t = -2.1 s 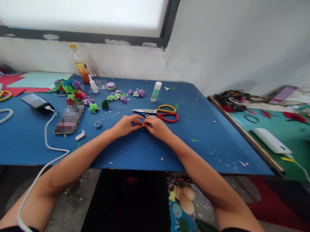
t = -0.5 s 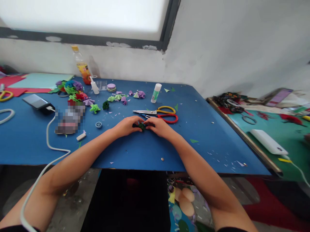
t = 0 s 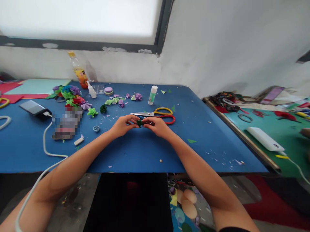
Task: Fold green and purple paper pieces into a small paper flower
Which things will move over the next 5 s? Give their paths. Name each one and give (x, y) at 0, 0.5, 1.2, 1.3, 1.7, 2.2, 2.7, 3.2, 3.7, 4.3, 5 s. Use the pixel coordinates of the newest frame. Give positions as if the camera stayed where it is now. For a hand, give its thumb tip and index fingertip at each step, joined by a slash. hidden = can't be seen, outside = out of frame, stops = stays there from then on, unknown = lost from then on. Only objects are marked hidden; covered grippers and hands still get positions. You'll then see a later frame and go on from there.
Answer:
dark green folded paper piece: (140, 123) (142, 120) (139, 125) (139, 125) (141, 129) (139, 130) (142, 135) (139, 140) (139, 143) (138, 143) (141, 136)
left hand: (138, 125)/(139, 120) (139, 121)/(137, 117) (137, 120)/(139, 121) (137, 120)/(139, 122) (141, 125)/(140, 126) (139, 129)/(139, 128) (140, 133)/(141, 133) (139, 141)/(137, 142) (141, 142)/(140, 143) (141, 142)/(141, 143) (142, 137)/(140, 137)
right hand: (143, 125)/(141, 123) (143, 121)/(146, 123) (141, 123)/(141, 123) (142, 123)/(141, 124) (142, 125)/(140, 126) (140, 127)/(137, 127) (142, 122)/(140, 125) (139, 136)/(135, 136) (139, 139)/(137, 139) (139, 139)/(138, 140) (141, 131)/(139, 132)

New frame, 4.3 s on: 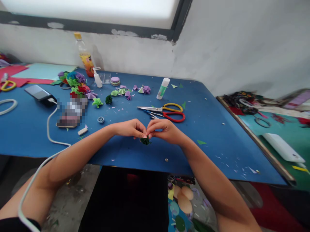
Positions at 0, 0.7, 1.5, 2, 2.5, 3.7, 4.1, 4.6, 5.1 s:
dark green folded paper piece: (145, 140) (148, 133) (148, 127) (148, 125) (151, 122) (151, 121) (149, 125) (148, 125) (146, 125)
purple folded paper piece: (135, 88) (135, 88) (135, 88) (135, 88) (135, 88) (149, 113) (148, 121) (147, 133) (143, 127)
left hand: (148, 139)/(147, 140) (149, 134)/(147, 133) (147, 124)/(147, 127) (146, 121)/(147, 124) (130, 98)/(130, 99) (147, 114)/(146, 111) (147, 122)/(147, 117) (147, 129)/(147, 129) (145, 123)/(144, 121)
right hand: (147, 136)/(145, 137) (149, 127)/(147, 128) (148, 120)/(149, 122) (146, 120)/(146, 120) (152, 117)/(149, 118) (152, 116)/(149, 118) (149, 118)/(147, 118) (146, 120)/(146, 119) (144, 121)/(145, 120)

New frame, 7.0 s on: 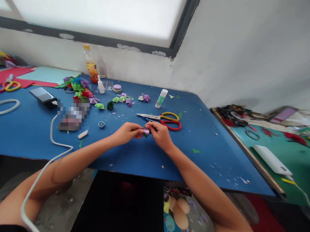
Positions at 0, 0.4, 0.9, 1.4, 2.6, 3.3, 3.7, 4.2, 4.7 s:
dark green folded paper piece: (146, 135) (146, 138) (144, 128) (144, 129) (145, 140) (149, 136) (149, 134) (147, 136) (143, 132)
purple folded paper piece: (146, 131) (146, 136) (144, 131) (145, 133) (142, 138) (148, 132) (147, 129) (145, 131) (144, 127)
left hand: (145, 131)/(145, 133) (145, 135)/(143, 139) (142, 129)/(143, 132) (141, 129)/(143, 131) (145, 138)/(142, 139) (147, 134)/(145, 133) (145, 133)/(146, 133) (145, 133)/(146, 135) (142, 128)/(142, 129)
right hand: (147, 125)/(144, 127) (146, 130)/(142, 132) (145, 128)/(145, 129) (146, 130)/(144, 132) (144, 134)/(139, 133) (150, 128)/(146, 129) (150, 127)/(146, 128) (149, 130)/(145, 130) (147, 128)/(144, 127)

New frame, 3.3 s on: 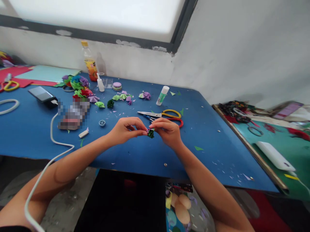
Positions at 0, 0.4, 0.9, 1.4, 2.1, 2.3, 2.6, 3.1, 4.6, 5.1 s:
dark green folded paper piece: (151, 134) (151, 133) (149, 134) (145, 130) (147, 130) (147, 129) (147, 129) (147, 130) (150, 136) (146, 128)
purple folded paper piece: (150, 130) (149, 127) (147, 129) (146, 125) (148, 125) (148, 123) (148, 124) (148, 125) (147, 134) (147, 132)
left hand: (149, 133)/(147, 132) (147, 131)/(147, 131) (146, 131)/(148, 133) (143, 126)/(144, 127) (145, 128)/(147, 126) (145, 126)/(148, 125) (144, 126)/(149, 124) (145, 128)/(148, 126) (147, 134)/(146, 132) (147, 130)/(146, 130)
right hand: (152, 126)/(148, 127) (152, 126)/(148, 126) (151, 128)/(147, 129) (149, 126)/(146, 125) (151, 125)/(147, 125) (152, 125)/(147, 125) (152, 124)/(148, 125) (152, 126)/(147, 125) (153, 128)/(145, 129) (149, 127)/(143, 124)

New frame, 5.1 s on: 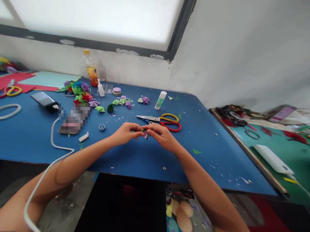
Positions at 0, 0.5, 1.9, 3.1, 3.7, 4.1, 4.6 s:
dark green folded paper piece: (145, 132) (144, 127) (148, 139) (147, 132) (147, 133) (146, 130) (145, 130)
purple folded paper piece: (146, 136) (144, 131) (144, 138) (145, 128) (145, 128) (146, 125) (145, 125)
left hand: (146, 134)/(144, 134) (144, 129)/(144, 130) (146, 138)/(143, 138) (146, 133)/(142, 129) (146, 134)/(144, 132) (145, 130)/(144, 130) (143, 129)/(141, 128)

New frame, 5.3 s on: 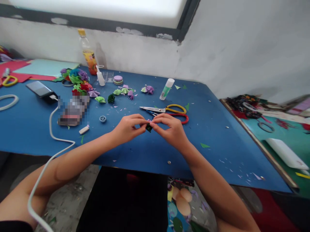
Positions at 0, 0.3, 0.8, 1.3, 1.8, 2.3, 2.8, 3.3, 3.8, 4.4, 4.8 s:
left hand: (146, 125)/(150, 125) (148, 126)/(149, 127) (148, 126)/(152, 125) (148, 125)/(152, 125) (148, 129)/(152, 127) (150, 128)/(153, 126) (149, 127)/(150, 129) (148, 125)/(150, 125) (148, 126)/(151, 125) (150, 130)/(145, 131) (146, 124)/(150, 125)
right hand: (151, 123)/(151, 124) (151, 124)/(152, 127) (152, 123)/(153, 125) (152, 124)/(152, 125) (153, 126)/(153, 127) (154, 125)/(154, 127) (153, 126)/(152, 127) (152, 126)/(151, 126) (152, 126)/(150, 126) (148, 128)/(147, 129) (152, 123)/(151, 124)

